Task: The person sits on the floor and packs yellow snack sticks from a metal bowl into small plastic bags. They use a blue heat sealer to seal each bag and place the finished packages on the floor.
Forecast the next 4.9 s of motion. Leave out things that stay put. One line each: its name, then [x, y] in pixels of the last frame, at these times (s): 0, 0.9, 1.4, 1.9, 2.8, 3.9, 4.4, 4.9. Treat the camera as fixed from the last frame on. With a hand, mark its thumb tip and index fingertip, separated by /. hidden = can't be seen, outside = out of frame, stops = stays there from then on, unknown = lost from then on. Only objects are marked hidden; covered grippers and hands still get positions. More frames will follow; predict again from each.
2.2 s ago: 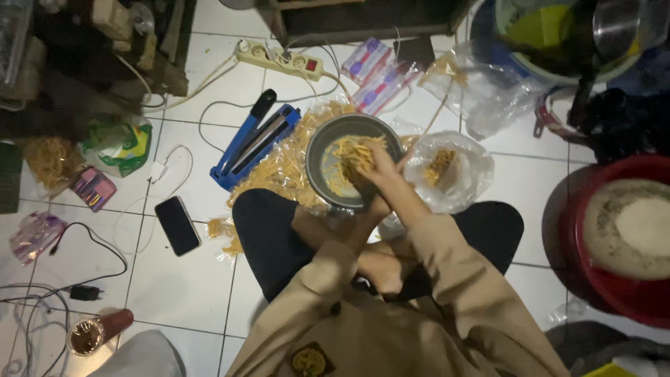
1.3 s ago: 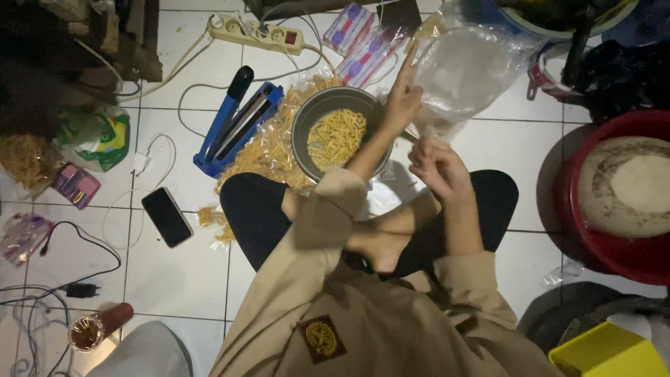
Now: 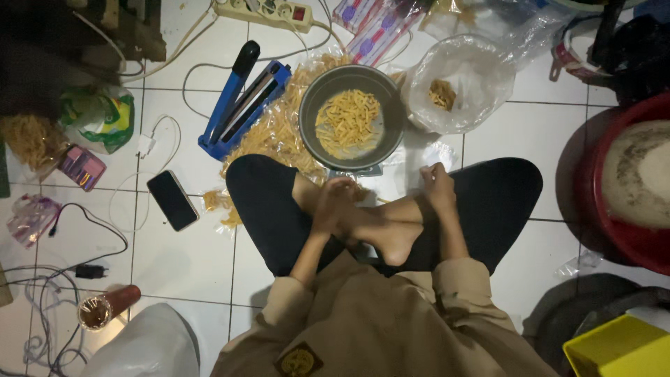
small clear plastic bag: [431, 168] [375, 196] [366, 188] [359, 178] [358, 180] [339, 168] [350, 169] [341, 155]
left hand: [347, 191]/[345, 178] [345, 173]/[345, 161] [344, 178]/[341, 172] [358, 174]/[351, 168] [361, 172]/[347, 156] [370, 190]/[369, 175] [345, 158]/[319, 136] [324, 143]/[350, 116]
right hand: [426, 168]/[429, 173] [393, 196]/[382, 189] [383, 195]/[382, 179] [369, 176]/[369, 156] [374, 195]/[379, 177] [359, 192]/[358, 174] [377, 202]/[377, 198] [374, 206]/[374, 194]

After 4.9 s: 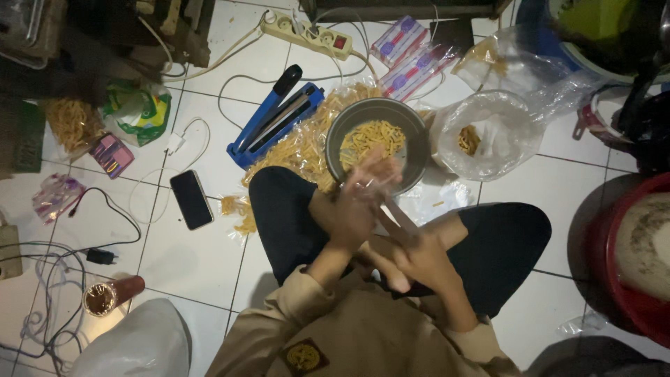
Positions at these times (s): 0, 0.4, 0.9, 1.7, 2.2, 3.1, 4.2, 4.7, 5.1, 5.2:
small clear plastic bag: [368, 188] [363, 188] [351, 165] [358, 160] [362, 160] [357, 157] [367, 156] [374, 149] [373, 169] [371, 169]
left hand: [355, 175]/[382, 153] [350, 180]/[358, 178] [342, 155]/[348, 155] [350, 147]/[354, 146] [352, 145]/[356, 149] [350, 148]/[360, 143] [356, 144]/[361, 150] [366, 138]/[373, 136] [373, 174]/[375, 166] [375, 173]/[376, 168]
right hand: [394, 242]/[395, 230] [381, 224]/[372, 208] [368, 165]/[380, 145] [382, 147]/[385, 131] [373, 153]/[368, 144] [366, 171]/[371, 157] [383, 140]/[377, 129] [395, 141]/[396, 132] [400, 149]/[395, 149] [398, 150]/[392, 149]

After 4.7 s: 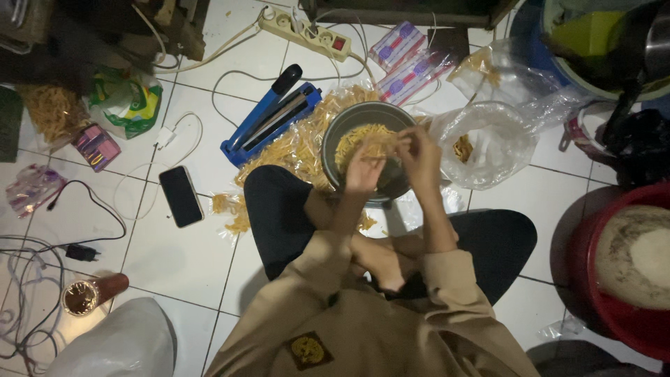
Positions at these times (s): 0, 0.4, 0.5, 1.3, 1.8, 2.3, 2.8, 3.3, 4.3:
small clear plastic bag: [375, 153] [375, 173] [373, 174] [299, 136] [282, 140] [281, 140] [285, 138] [305, 143] [303, 153]
left hand: [366, 141]/[372, 139] [374, 178]/[376, 170] [376, 178]/[377, 172] [298, 134]/[294, 135] [264, 132]/[269, 134] [268, 133]/[274, 135] [281, 128]/[282, 142] [316, 148]/[299, 133] [330, 171]/[293, 145]
right hand: [397, 146]/[399, 137] [404, 155]/[399, 154] [403, 155]/[396, 155] [302, 123]/[293, 118] [298, 107]/[278, 81] [297, 123]/[287, 90] [299, 121]/[286, 86] [357, 136]/[343, 110] [414, 215]/[421, 204]

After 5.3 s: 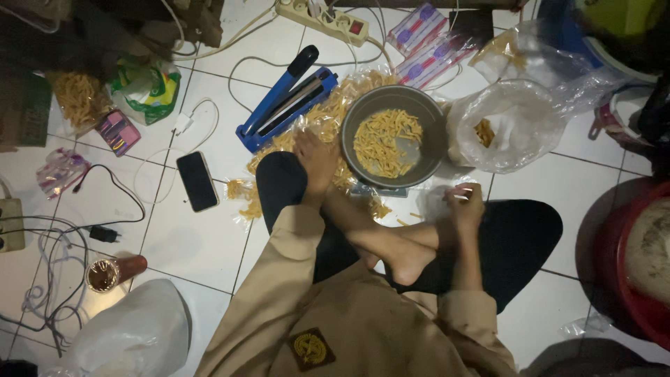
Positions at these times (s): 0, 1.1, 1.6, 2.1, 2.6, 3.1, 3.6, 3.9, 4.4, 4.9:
small clear plastic bag: [448, 196] [421, 192] [421, 195] [423, 194] [408, 207] [399, 170] [380, 159] [362, 147] [366, 142] [371, 147]
left hand: [339, 144]/[310, 129] [417, 183]/[419, 169] [411, 188]/[412, 168] [423, 189]/[420, 169] [424, 192]/[424, 197] [376, 158]/[383, 157] [371, 129]/[373, 137] [352, 132]/[358, 136] [359, 131]/[368, 126] [365, 134]/[373, 129]
right hand: [449, 191]/[457, 185] [430, 198]/[435, 188] [431, 196]/[438, 182] [430, 198]/[435, 183] [415, 211]/[414, 201] [395, 196]/[389, 192] [395, 170]/[395, 171] [380, 158]/[390, 138] [382, 155]/[387, 144] [410, 131]/[414, 115]

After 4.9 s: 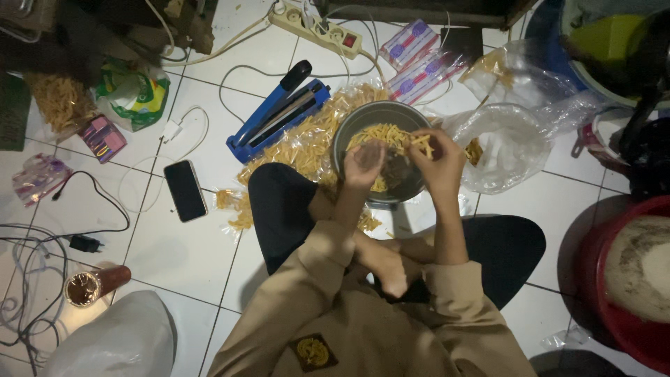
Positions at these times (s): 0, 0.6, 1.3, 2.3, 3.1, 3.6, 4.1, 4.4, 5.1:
small clear plastic bag: [366, 158] [368, 159] [362, 157] [361, 153] [368, 158] [376, 160] [364, 152] [359, 151] [342, 174]
left hand: [360, 144]/[369, 141] [361, 146]/[367, 145] [354, 145]/[369, 144] [355, 143]/[366, 138] [360, 146]/[366, 147] [368, 142]/[373, 148] [341, 137]/[355, 136] [337, 145]/[346, 140] [332, 167]/[338, 164]
right hand: [409, 148]/[413, 133] [387, 155]/[391, 133] [371, 183]/[384, 154] [366, 175]/[371, 169] [387, 148]/[381, 139] [400, 143]/[399, 136] [403, 124]/[395, 116] [372, 156]/[385, 133] [402, 179]/[405, 174]

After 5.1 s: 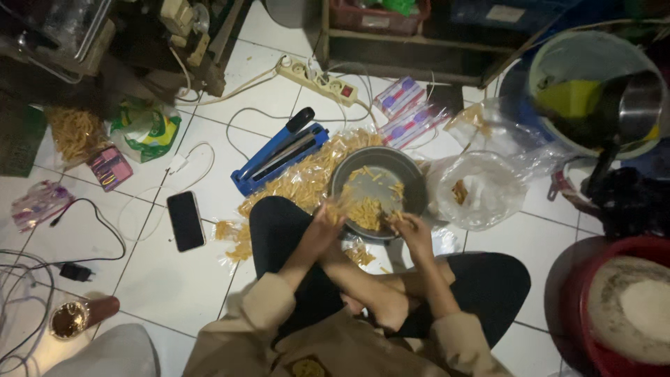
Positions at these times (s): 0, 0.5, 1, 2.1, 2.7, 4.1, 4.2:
small clear plastic bag: [335, 213] [345, 265] [358, 192] [371, 188] [371, 191] [374, 199] [374, 199]
handful of yellow snack sticks: [396, 219] [407, 222] [409, 187] [399, 181] [390, 188] hidden hidden
left hand: [325, 205]/[331, 203] [335, 266]/[355, 257] [348, 174]/[361, 172] [353, 177]/[363, 177] [370, 194]/[365, 175] [383, 208]/[375, 187] [382, 208]/[374, 188]
right hand: [391, 218]/[394, 214] [410, 225]/[410, 220] [406, 191]/[411, 178] [403, 179]/[397, 175] [398, 182]/[393, 175] [383, 182]/[380, 183] [388, 177]/[387, 177]

